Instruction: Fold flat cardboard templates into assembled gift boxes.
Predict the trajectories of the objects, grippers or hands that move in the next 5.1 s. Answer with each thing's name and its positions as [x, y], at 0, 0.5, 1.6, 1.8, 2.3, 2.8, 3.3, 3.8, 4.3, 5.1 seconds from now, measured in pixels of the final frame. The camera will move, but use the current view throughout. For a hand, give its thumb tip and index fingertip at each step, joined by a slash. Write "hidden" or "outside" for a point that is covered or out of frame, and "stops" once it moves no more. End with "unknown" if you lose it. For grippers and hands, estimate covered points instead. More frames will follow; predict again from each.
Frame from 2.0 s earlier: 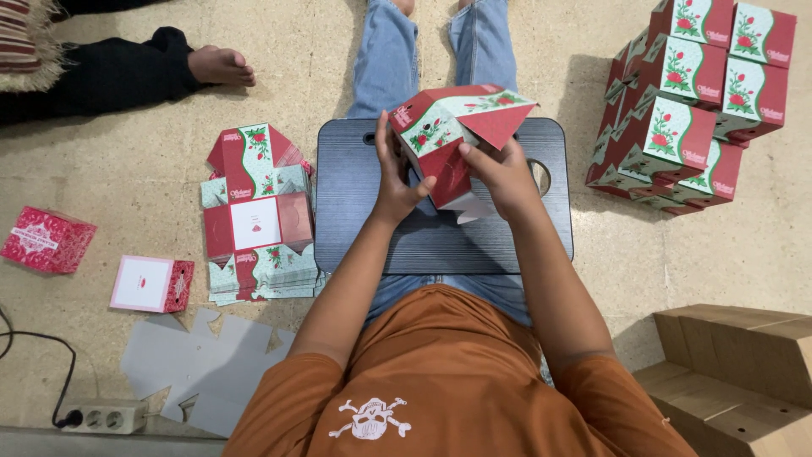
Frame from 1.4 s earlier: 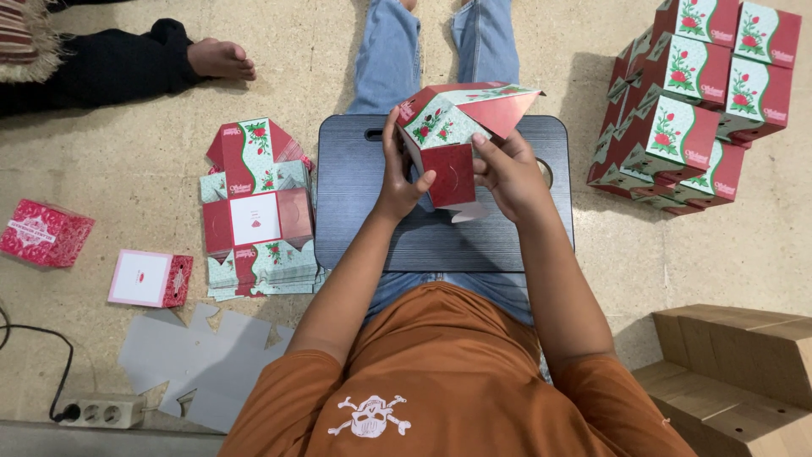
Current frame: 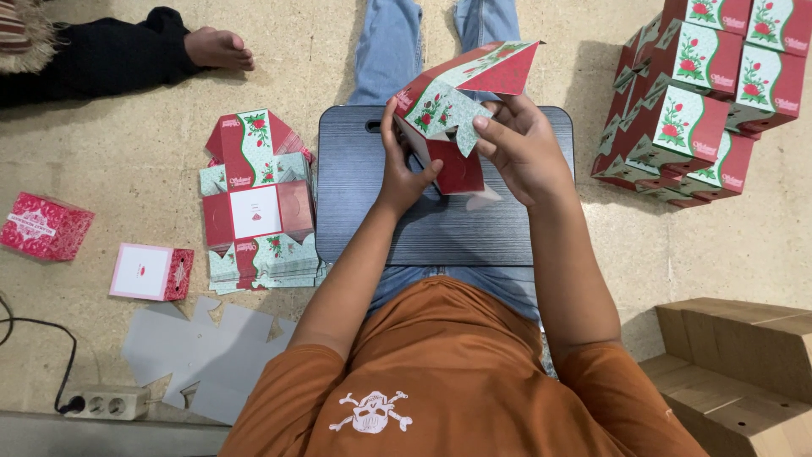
red and mint rose-patterned gift box: [448, 119] [417, 122] [440, 123] [438, 123] [442, 125] [450, 133] [440, 121] [449, 120] [445, 115] [450, 122]
left hand: [449, 160]/[392, 96] [368, 130]/[392, 112] [381, 123]/[432, 123] [390, 117]/[433, 123] [401, 122]/[428, 112] [427, 139]/[416, 108] [419, 132]/[403, 102] [438, 147]/[399, 95] [434, 152]/[398, 99] [442, 152]/[408, 97]
right hand: [475, 121]/[482, 92] [503, 118]/[482, 112] [507, 140]/[472, 113] [501, 143]/[466, 115] [506, 143]/[491, 102] [508, 131]/[473, 117] [505, 152]/[496, 106] [463, 162]/[484, 134] [442, 163]/[467, 127] [447, 140]/[464, 116]

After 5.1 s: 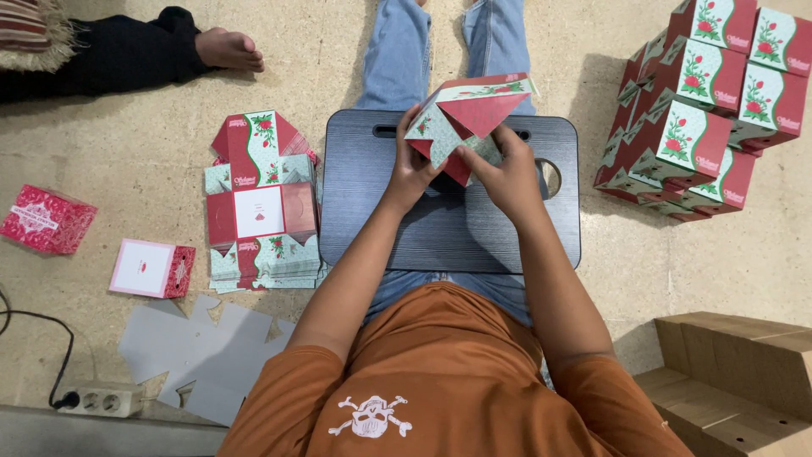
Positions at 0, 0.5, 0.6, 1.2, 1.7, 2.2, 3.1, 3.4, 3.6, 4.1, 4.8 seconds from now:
left hand: [448, 159]/[416, 104] [446, 159]/[418, 105] [447, 163]/[419, 106] [444, 165]/[418, 101] [444, 159]/[426, 107] [444, 160]/[426, 106] [457, 172]/[423, 108] [449, 164]/[409, 102] [443, 160]/[409, 99] [441, 161]/[423, 101] [430, 153]/[406, 103]
right hand: [455, 147]/[472, 124] [473, 147]/[482, 138] [472, 151]/[482, 140] [456, 157]/[464, 161] [462, 157]/[464, 146] [466, 160]/[470, 141] [449, 168]/[463, 119] [448, 165]/[468, 121] [457, 156]/[472, 127] [478, 145]/[484, 137] [449, 160]/[457, 130]

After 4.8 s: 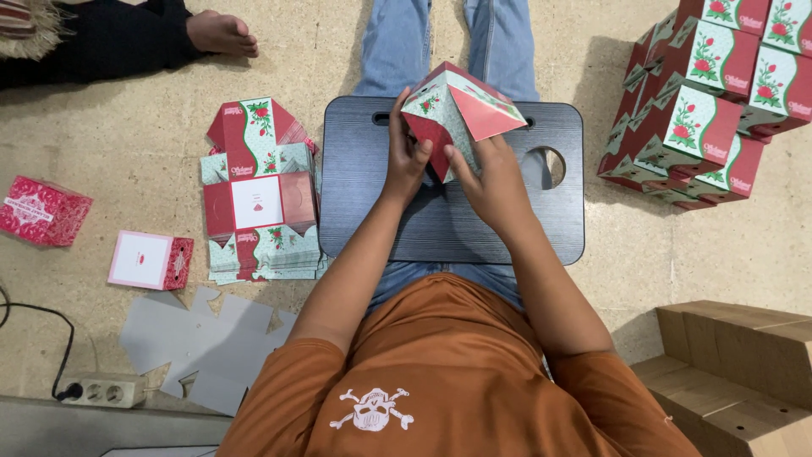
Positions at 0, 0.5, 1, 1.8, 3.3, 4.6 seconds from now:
red and mint rose-patterned gift box: [450, 121] [435, 115] [422, 98] [427, 82] [467, 111] [449, 95]
left hand: [430, 141]/[404, 88] [414, 128]/[391, 95] [364, 105]/[422, 100] [406, 118]/[393, 88] [426, 132]/[447, 103] [442, 145]/[427, 96]
right hand: [450, 148]/[458, 116] [431, 156]/[446, 111] [430, 157]/[458, 88] [468, 154]/[478, 110] [531, 111]/[534, 119] [465, 145]/[483, 111]

